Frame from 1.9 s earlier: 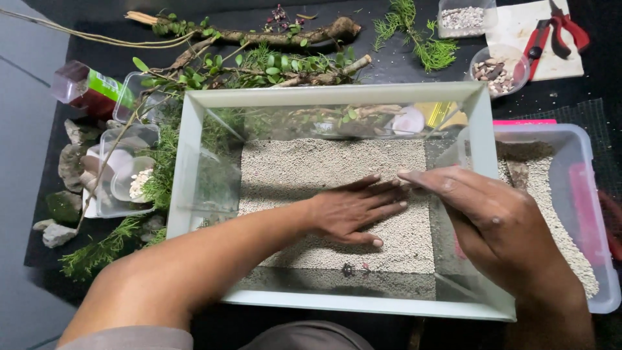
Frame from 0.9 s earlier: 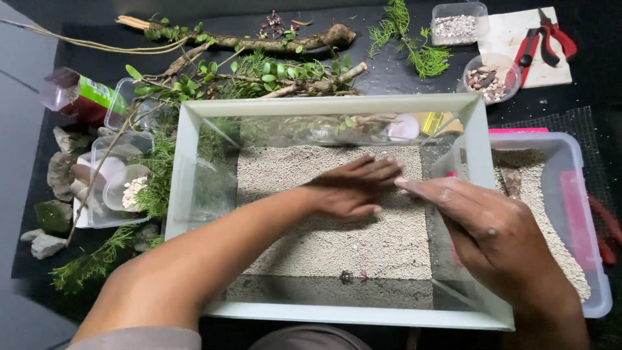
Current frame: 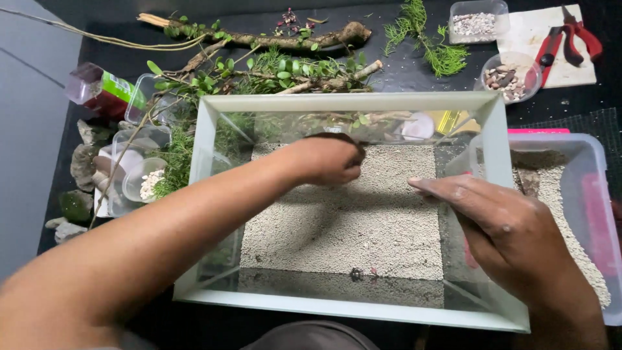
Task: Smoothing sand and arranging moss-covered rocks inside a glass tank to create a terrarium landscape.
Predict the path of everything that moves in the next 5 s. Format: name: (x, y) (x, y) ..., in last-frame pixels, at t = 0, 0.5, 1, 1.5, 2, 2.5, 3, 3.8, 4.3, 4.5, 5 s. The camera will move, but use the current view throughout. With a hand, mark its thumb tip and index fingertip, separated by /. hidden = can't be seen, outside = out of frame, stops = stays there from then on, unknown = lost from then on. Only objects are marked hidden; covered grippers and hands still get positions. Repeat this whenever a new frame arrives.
left hand: (356, 173)/(346, 178) (316, 167)/(306, 159) (337, 179)/(326, 167) (328, 198)/(319, 199) (352, 247)/(343, 260) (385, 240)/(381, 253) (407, 233)/(404, 248) (449, 254)/(437, 269) (412, 200)/(392, 226) (395, 177)/(388, 202) (426, 199)/(400, 234)
right hand: (459, 210)/(421, 186) (464, 210)/(419, 186) (470, 215)/(417, 188) (467, 212)/(420, 189) (460, 209)/(418, 186) (455, 209)/(420, 188) (465, 207)/(420, 187) (456, 208)/(420, 189) (465, 215)/(419, 190) stops

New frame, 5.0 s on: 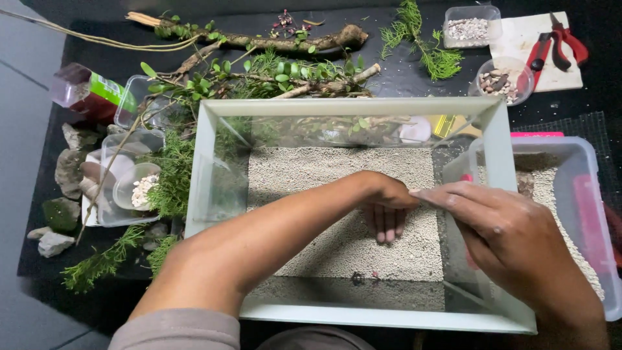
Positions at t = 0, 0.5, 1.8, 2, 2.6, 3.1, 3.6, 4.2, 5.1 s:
left hand: (426, 202)/(401, 237) (438, 238)/(416, 265) (434, 159)/(426, 192) (400, 178)/(393, 190) (327, 228)/(317, 240) (364, 232)/(348, 252) (381, 252)/(366, 262) (365, 191)/(370, 174) (395, 220)/(413, 176)
right hand: (467, 219)/(425, 197) (466, 230)/(427, 198) (466, 219)/(417, 197) (468, 220)/(419, 198) (474, 223)/(422, 200) (465, 218)/(423, 197) (470, 221)/(423, 198) (467, 226)/(426, 205) (456, 227)/(428, 208)

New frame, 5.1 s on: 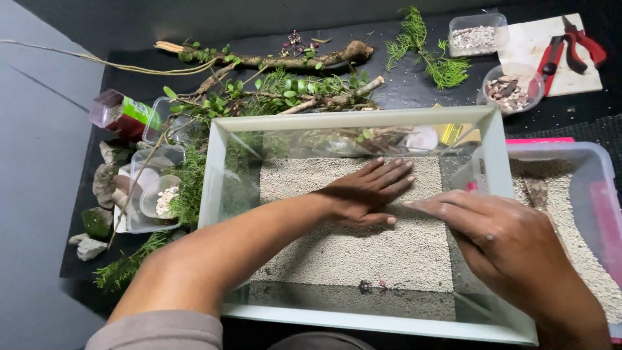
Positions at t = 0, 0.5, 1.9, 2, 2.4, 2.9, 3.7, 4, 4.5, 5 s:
left hand: (397, 223)/(415, 179) (409, 280)/(443, 252) (381, 266)/(422, 248) (373, 239)/(409, 207) (357, 230)/(393, 191) (385, 293)/(424, 288) (394, 238)/(425, 204) (409, 221)/(432, 182) (411, 232)/(435, 193) (402, 271)/(435, 236)

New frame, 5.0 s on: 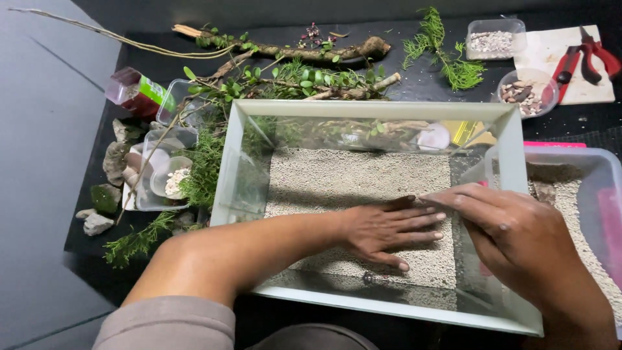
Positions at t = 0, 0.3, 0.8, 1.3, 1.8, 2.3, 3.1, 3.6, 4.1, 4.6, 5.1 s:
left hand: (406, 262)/(441, 230) (403, 278)/(442, 251) (388, 213)/(389, 196) (284, 136)/(300, 104) (280, 124)/(294, 83) (277, 131)/(296, 94) (187, 125)/(193, 83) (144, 169)/(149, 141) (84, 177)/(86, 159) (117, 166)/(99, 141) (119, 166)/(97, 136)
right hand: (470, 217)/(435, 199) (465, 218)/(432, 200) (463, 223)/(429, 200) (441, 93)/(412, 75) (422, 94)/(398, 83) (418, 91)/(396, 90) (387, 92)/(374, 91) (397, 101)/(355, 106) (396, 115)/(370, 101) (389, 127)/(369, 101) (377, 99)/(361, 95)

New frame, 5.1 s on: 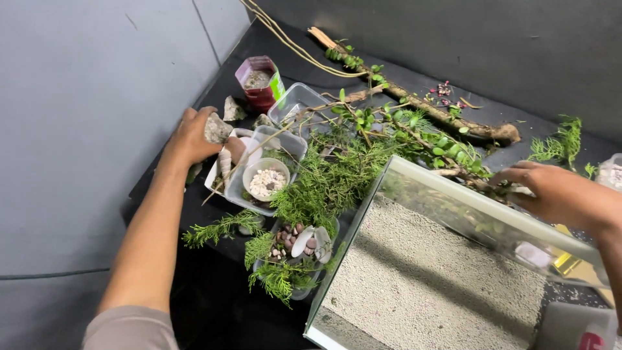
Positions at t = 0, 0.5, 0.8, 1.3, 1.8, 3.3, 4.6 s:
large rough grey rock: (214, 129) (194, 120) (198, 107) (451, 210) (575, 279) (544, 281) (553, 285)
left hand: (223, 146)/(213, 109) (205, 143)/(193, 97) (214, 137)/(196, 71) (408, 226)/(526, 162) (518, 265)/outside (415, 265)/(411, 270) (460, 266)/(459, 266)
right hand: (509, 196)/(489, 182) (514, 189)/(496, 177) (531, 172)/(512, 155) (603, 267)/(615, 160) (554, 312)/(565, 229) (549, 308)/(541, 257) (559, 312)/(550, 262)

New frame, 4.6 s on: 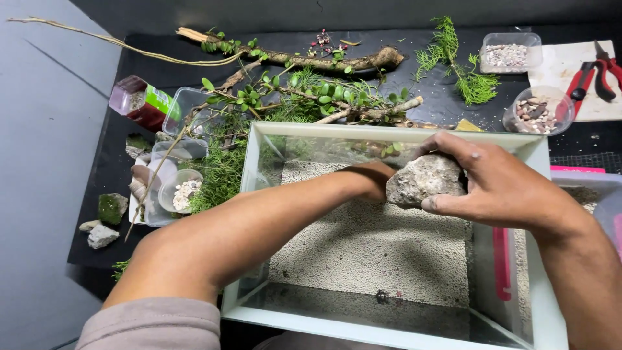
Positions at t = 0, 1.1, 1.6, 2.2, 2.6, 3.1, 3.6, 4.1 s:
large rough grey rock: (426, 182) (429, 191) (426, 191) (426, 190) (422, 190) (426, 188) (430, 206) (411, 216)
left hand: (384, 197)/(385, 198) (386, 231)/(410, 197) (402, 233)/(382, 214) (416, 233)/(431, 204) (336, 186)/(325, 198) (420, 231)/(425, 161) (431, 242)/(420, 186) (415, 240)/(417, 202)
right hand: (431, 204)/(416, 163) (435, 212)/(413, 169) (433, 212)/(412, 164) (432, 211)/(415, 168) (429, 218)/(415, 169) (426, 209)/(429, 164) (426, 199)/(423, 165) (422, 188)/(411, 176)

